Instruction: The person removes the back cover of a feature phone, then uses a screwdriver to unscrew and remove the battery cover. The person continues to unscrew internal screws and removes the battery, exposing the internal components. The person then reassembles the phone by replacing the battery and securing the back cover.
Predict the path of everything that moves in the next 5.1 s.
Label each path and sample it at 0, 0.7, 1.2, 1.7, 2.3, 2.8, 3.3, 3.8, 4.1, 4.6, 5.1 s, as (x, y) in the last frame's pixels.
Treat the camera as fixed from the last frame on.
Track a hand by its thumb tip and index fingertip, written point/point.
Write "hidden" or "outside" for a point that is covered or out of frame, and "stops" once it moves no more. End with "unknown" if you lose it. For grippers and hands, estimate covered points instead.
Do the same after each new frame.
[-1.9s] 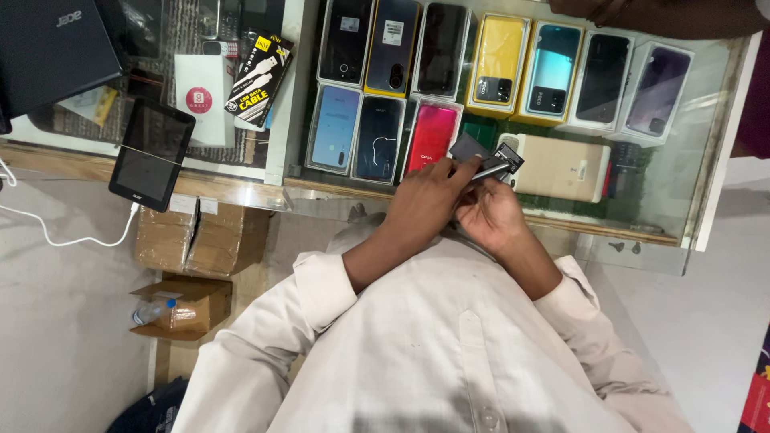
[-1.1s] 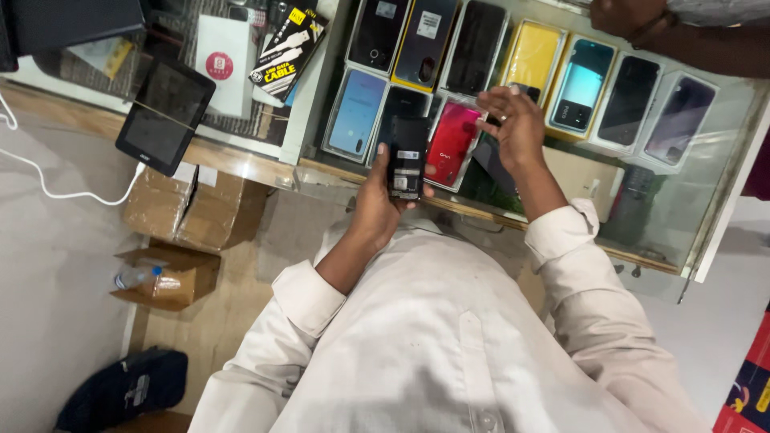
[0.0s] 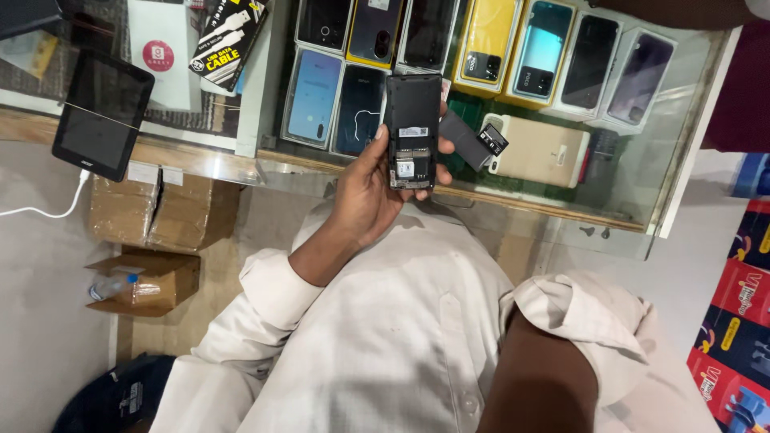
black feature phone: (413, 131) (421, 139) (427, 154) (439, 154) (449, 165) (467, 167) (480, 172) (466, 164) (471, 175) (479, 180) (484, 179)
left hand: (378, 123)/(432, 111) (396, 145)/(424, 94) (388, 154)/(447, 129) (399, 142)/(459, 137) (419, 150)/(472, 156) (433, 185)/(445, 165) (454, 218)/(465, 164) (447, 197)/(457, 156) (435, 187)/(458, 175) (438, 201)/(464, 178) (441, 205)/(460, 172)

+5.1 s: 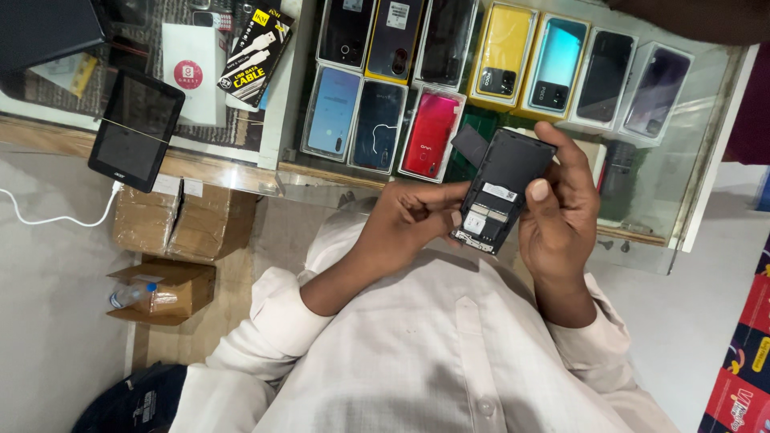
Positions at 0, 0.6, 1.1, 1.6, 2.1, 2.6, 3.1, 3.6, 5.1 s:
black feature phone: (502, 191) (497, 195) (483, 188) (476, 180) (471, 175) (396, 157) (406, 151) (419, 150) (449, 149)
left hand: (458, 216)/(477, 184) (459, 213)/(484, 195) (456, 210)/(471, 191) (442, 199)/(462, 191) (438, 189)/(464, 187) (389, 170)/(392, 164) (398, 169)/(402, 160) (408, 173)/(408, 154) (429, 184)/(431, 151)
right hand: (537, 182)/(547, 128) (535, 174)/(532, 129) (512, 159)/(495, 128) (506, 164)/(502, 123) (497, 164)/(501, 123) (430, 205)/(457, 153) (433, 171)/(465, 124) (451, 169)/(444, 159) (474, 189)/(464, 174)

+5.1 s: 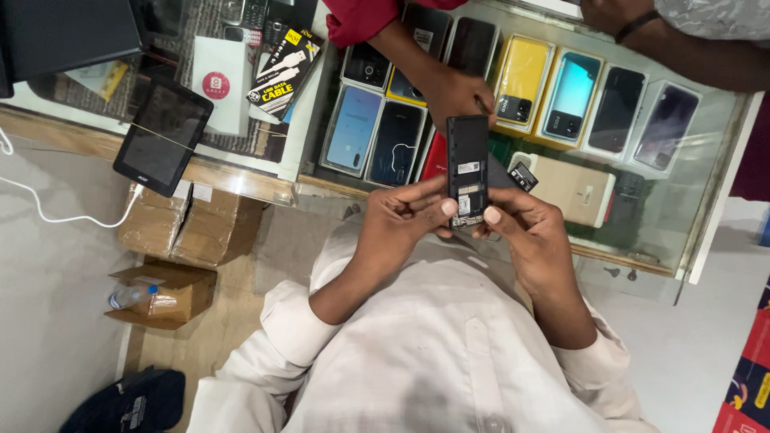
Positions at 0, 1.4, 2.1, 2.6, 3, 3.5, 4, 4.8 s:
black feature phone: (468, 171) (487, 175) (494, 178) (482, 175) (447, 191) (448, 181) (468, 168) (460, 182)
left hand: (448, 204)/(450, 172) (458, 207)/(466, 178) (465, 216)/(473, 183) (462, 203)/(464, 165) (419, 164)/(479, 160) (410, 150)/(477, 157) (457, 169)/(478, 147) (443, 201)/(474, 165)
right hand: (490, 212)/(481, 196) (502, 217)/(499, 197) (504, 219)/(498, 199) (494, 226)/(497, 205) (457, 247)/(463, 221) (473, 232)/(485, 208) (487, 208)/(482, 196) (483, 217)/(474, 206)

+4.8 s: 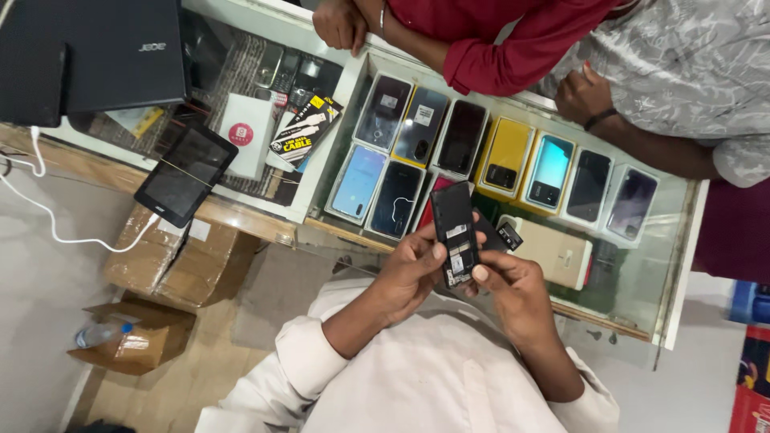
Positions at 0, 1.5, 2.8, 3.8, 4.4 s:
black feature phone: (456, 233) (460, 246) (443, 243) (432, 248) (412, 250)
left hand: (442, 246)/(469, 218) (438, 259)/(484, 224) (420, 254)/(468, 220) (441, 262)/(447, 220) (408, 233)/(436, 231)
right hand: (474, 267)/(467, 257) (486, 303)/(507, 279) (525, 273)/(540, 275) (471, 286)/(470, 278) (497, 244)/(510, 233)

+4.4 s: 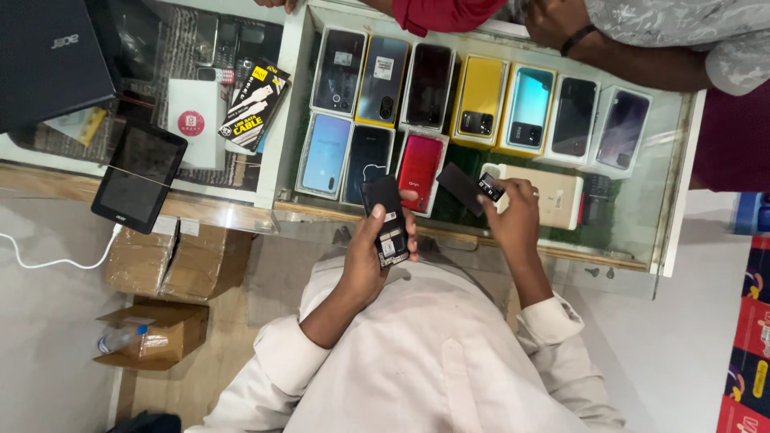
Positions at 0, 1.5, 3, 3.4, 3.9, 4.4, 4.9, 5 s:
black feature phone: (386, 221) (399, 204) (400, 228) (410, 218) (404, 216) (377, 199) (355, 208) (363, 212)
dark grey phone back cover: (461, 188) (461, 188) (461, 188) (461, 188) (461, 188) (462, 185) (443, 197) (441, 203)
black phone battery: (490, 188) (490, 199) (467, 231) (464, 222) (464, 228) (409, 210) stops
left hand: (378, 205)/(410, 197) (360, 172)/(439, 168) (369, 200)/(431, 196) (381, 188)/(438, 189) (387, 191)/(432, 192) (406, 205)/(402, 192) (388, 213)/(381, 197) (395, 219)/(388, 203)
right hand: (482, 197)/(494, 183) (502, 199)/(498, 185) (478, 230)/(475, 212) (482, 218)/(474, 205) (471, 226)/(466, 212) (465, 209)/(472, 196) (445, 215)/(454, 186) (443, 218)/(450, 187)

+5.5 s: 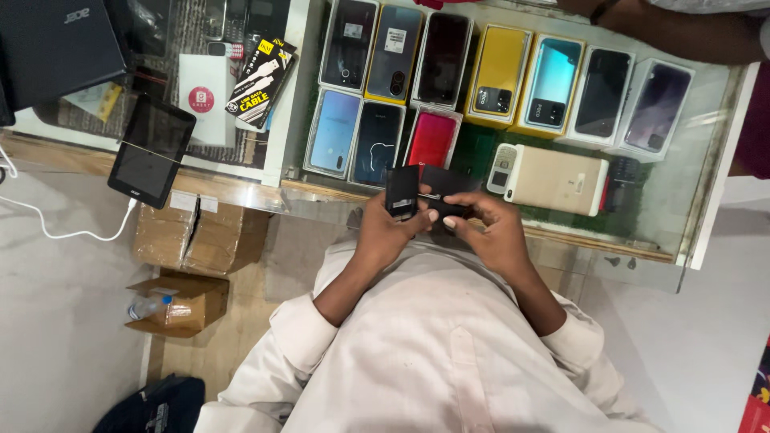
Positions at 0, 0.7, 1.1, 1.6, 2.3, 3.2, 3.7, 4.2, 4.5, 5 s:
black feature phone: (402, 196) (366, 181) (320, 144) (282, 105) (300, 156) (298, 182) (329, 171) (366, 227) (405, 327) outside
dark grey phone back cover: (449, 191) (450, 186) (451, 183) (449, 180) (452, 181) (446, 175) (452, 179) (440, 181) stops
left hand: (433, 212)/(426, 192) (342, 167)/(369, 156) (336, 141)/(298, 124) (313, 104)/(256, 82) (287, 162)/(286, 125) (262, 173)/(308, 152) (302, 141)/(363, 143) (346, 192)/(402, 182) (399, 288)/(447, 300) outside
right hand: (452, 219)/(455, 196) (451, 203)/(461, 174) (453, 199)/(461, 179) (451, 195)/(459, 178) (450, 184)/(460, 166) (323, 100)/(329, 99) (449, 193)/(464, 175) (447, 214)/(454, 204) (480, 336)/(485, 337) outside

